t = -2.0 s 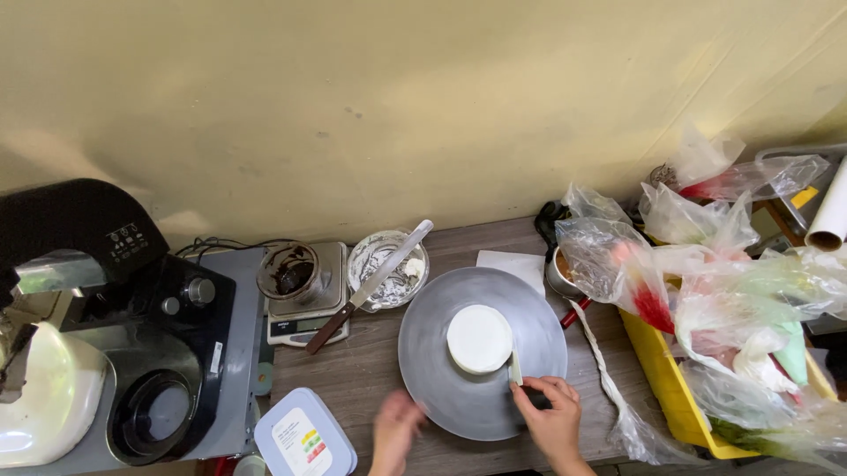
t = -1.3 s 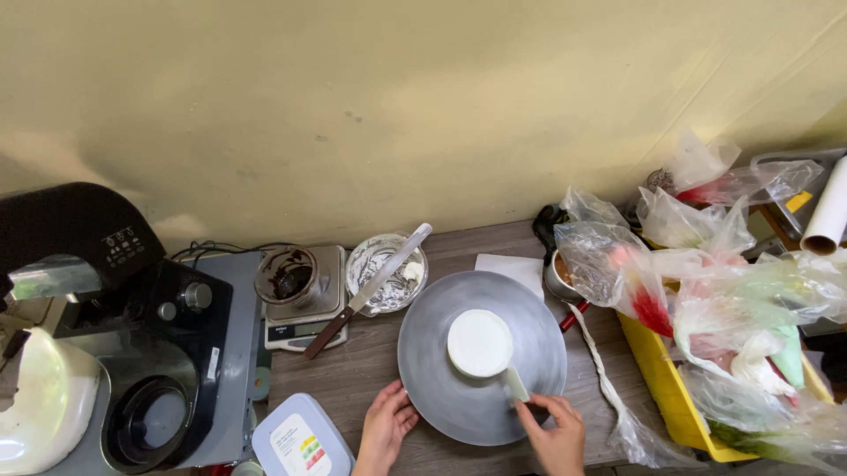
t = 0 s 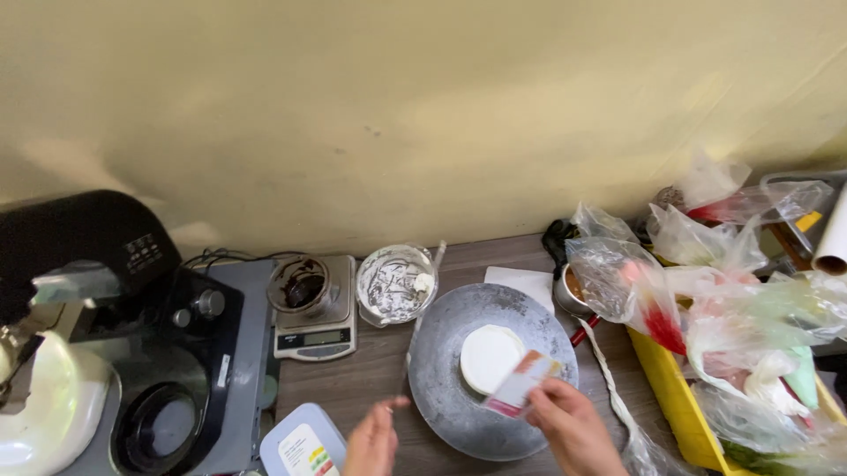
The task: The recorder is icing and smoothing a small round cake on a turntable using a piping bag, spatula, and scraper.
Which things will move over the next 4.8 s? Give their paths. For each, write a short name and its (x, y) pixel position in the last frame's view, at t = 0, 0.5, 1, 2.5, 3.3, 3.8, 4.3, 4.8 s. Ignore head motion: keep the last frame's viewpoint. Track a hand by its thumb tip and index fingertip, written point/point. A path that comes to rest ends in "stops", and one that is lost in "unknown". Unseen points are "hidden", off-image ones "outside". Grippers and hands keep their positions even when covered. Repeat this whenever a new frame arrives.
pink and orange plastic scraper card: (521, 383) (470, 371) (476, 415) (481, 362) (526, 347) (468, 358) (503, 354) (474, 362)
wooden-handled icing spatula: (412, 350) (407, 367) (402, 384) (408, 379) (393, 359) (469, 369) (418, 374) (409, 369)
right hand: (538, 398)/(534, 388) (489, 380)/(488, 375) (494, 425)/(498, 416) (489, 359)/(497, 357) (530, 349)/(538, 346) (484, 361)/(483, 361) (513, 351)/(519, 344) (481, 360)/(489, 356)

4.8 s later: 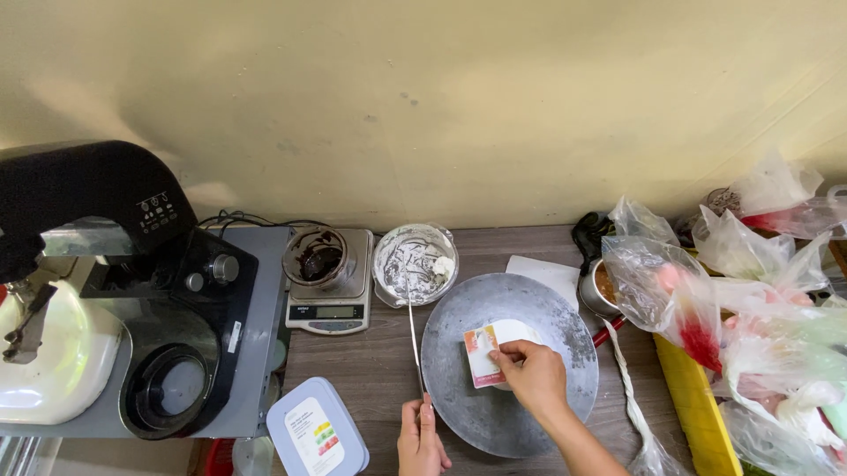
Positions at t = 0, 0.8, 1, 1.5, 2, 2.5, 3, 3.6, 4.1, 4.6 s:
pink and orange plastic scraper card: (486, 357) (504, 343) (471, 362) (501, 359) (505, 356) (513, 335) (510, 349) (509, 355) (496, 351) (526, 350)
wooden-handled icing spatula: (417, 356) (441, 356) (478, 350) (435, 360) (419, 351) (455, 363) (431, 367) (418, 354) (461, 360) (426, 364)
left hand: (425, 405)/(434, 408) (437, 399)/(439, 401) (469, 421)/(473, 428) (435, 415)/(440, 414) (424, 398)/(433, 400) (443, 418)/(449, 424) (435, 424)/(444, 423) (423, 404)/(434, 407) (452, 412)/(455, 419) (431, 420)/(440, 425)
right hand: (494, 356)/(502, 352) (520, 355)/(522, 350) (487, 368)/(487, 367) (511, 359)/(519, 353) (515, 354)/(524, 352) (529, 349)/(531, 343) (522, 351)/(526, 351) (518, 354)/(528, 354) (517, 357)/(517, 354) (534, 356)/(539, 355)

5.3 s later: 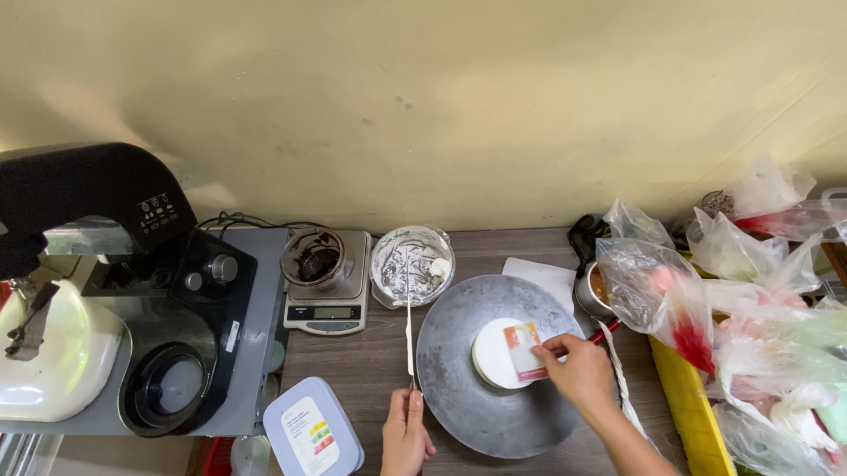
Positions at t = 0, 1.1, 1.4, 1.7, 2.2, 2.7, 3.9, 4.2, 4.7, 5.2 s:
pink and orange plastic scraper card: (527, 352) (504, 372) (507, 371) (527, 365) (542, 362) (498, 361) (569, 394) (575, 380) (570, 361) (478, 327)
wooden-handled icing spatula: (409, 348) (438, 369) (396, 345) (382, 341) (397, 361) (420, 355) (395, 279) (398, 275) (399, 275) (461, 352)
left hand: (416, 394)/(424, 398) (436, 419)/(436, 425) (407, 392)/(417, 393) (391, 393)/(401, 394) (400, 414)/(408, 417) (420, 411)/(427, 415) (391, 300)/(380, 286) (398, 305)/(389, 296) (378, 309)/(363, 286) (415, 413)/(422, 419)
right hand: (536, 350)/(548, 349) (517, 369)/(525, 366) (515, 369)/(526, 368) (534, 364)/(547, 363) (552, 360)/(563, 359) (518, 366)/(516, 364) (591, 407)/(592, 401) (577, 399)/(585, 395) (569, 380)/(576, 378) (493, 342)/(490, 341)

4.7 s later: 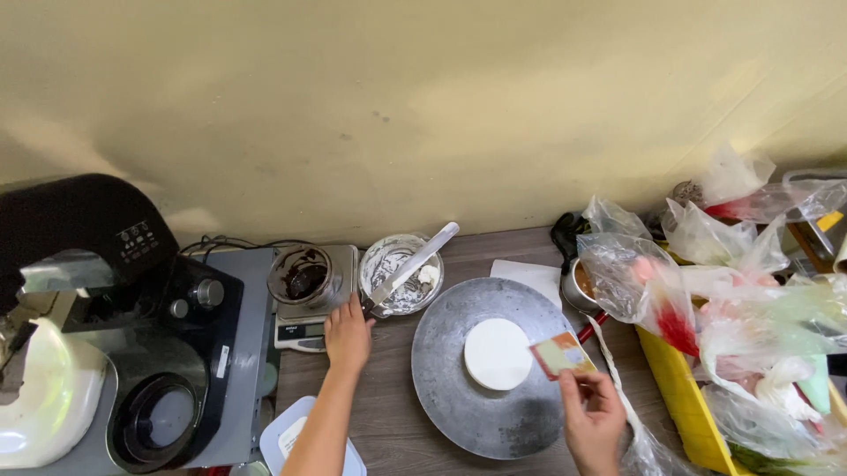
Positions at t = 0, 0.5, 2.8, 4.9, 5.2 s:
pink and orange plastic scraper card: (562, 357) (471, 331) (459, 253) (478, 373) (479, 366)
wooden-handled icing spatula: (389, 286) (457, 357) hidden (443, 371) (443, 374)
left hand: (371, 321)/(353, 299) (415, 423)/(423, 428) unknown
right hand: (563, 376)/(570, 373) (487, 345)/(484, 344) (472, 257)/(477, 258) (496, 382)/(492, 383) (493, 385)/(504, 383)

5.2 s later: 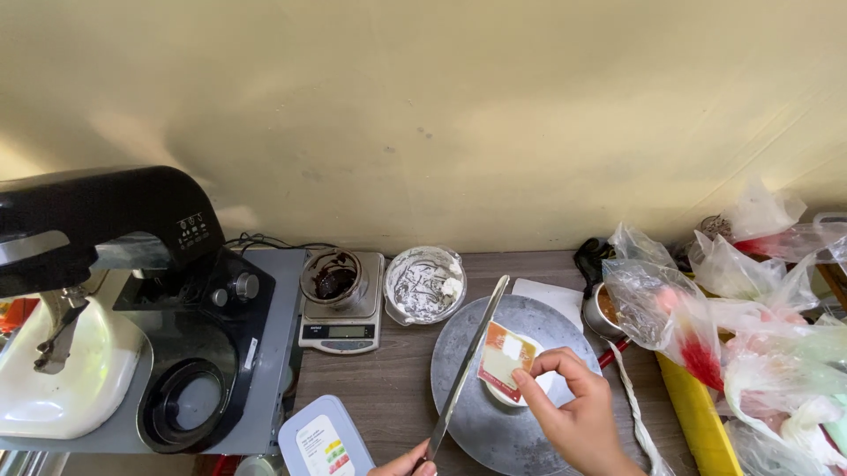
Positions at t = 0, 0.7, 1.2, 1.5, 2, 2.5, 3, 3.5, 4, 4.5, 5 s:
pink and orange plastic scraper card: (507, 361) (479, 398) (497, 375) (474, 370) (556, 378) (599, 395) (554, 387) (556, 399) (551, 407) stops
wooden-handled icing spatula: (462, 377) (471, 376) (457, 370) (482, 378) (428, 326) (413, 286) stops
left hand: (431, 461)/(430, 433) (432, 464)/(442, 447) (424, 461)/(430, 438) (454, 473)/(461, 441) (404, 373)/(397, 349) (398, 312)/(391, 291) (438, 391)/(434, 398) (465, 450)/(465, 437) (444, 420)/(441, 433) outside (445, 415)/(440, 410)
right hand: (520, 380)/(530, 379) (499, 402)/(502, 400) (517, 395)/(523, 393) (492, 381)/(484, 378) (569, 396)/(579, 394) (602, 417)/(611, 415) (561, 405)/(568, 398) (555, 422)/(563, 418) (553, 429)/(561, 424) stops

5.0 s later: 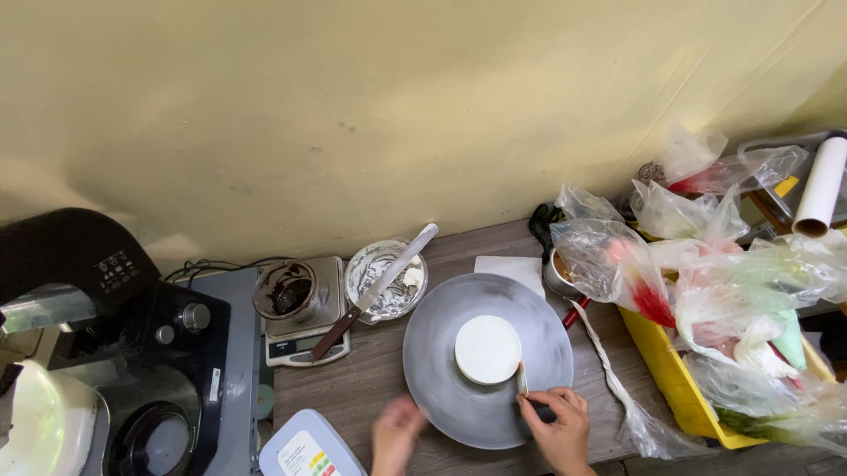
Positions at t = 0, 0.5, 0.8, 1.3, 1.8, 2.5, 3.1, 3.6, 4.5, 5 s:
round grey metal turntable: (487, 361) (488, 361) (486, 362) (483, 359) (479, 359) (477, 364) (474, 364) stops
small white iced cake: (488, 349) (485, 346) (486, 348) (481, 346) (482, 346) (477, 348) (474, 352) (475, 350) (469, 354) (470, 359)
pink and orange plastic scraper card: (521, 381) (514, 389) (497, 415) (504, 392) (510, 393) (513, 387) (515, 386) (519, 381) stops
left hand: (425, 410)/(421, 406) (435, 442)/(439, 428) (441, 458)/(461, 429) (396, 415)/(418, 417) (353, 387)/(406, 379) (360, 399)/(408, 393) (361, 397)/(407, 395) (360, 404)/(406, 398) (353, 402)/(401, 396) (352, 403)/(398, 397)
right hand: (521, 402)/(529, 396) (517, 413)/(525, 407) (512, 425)/(512, 414) (517, 404)/(519, 394) (523, 402)/(526, 395) (523, 394)/(527, 390) (524, 393)/(529, 387) (527, 388)/(532, 381) (525, 386)/(530, 380) (532, 386)/(535, 378)

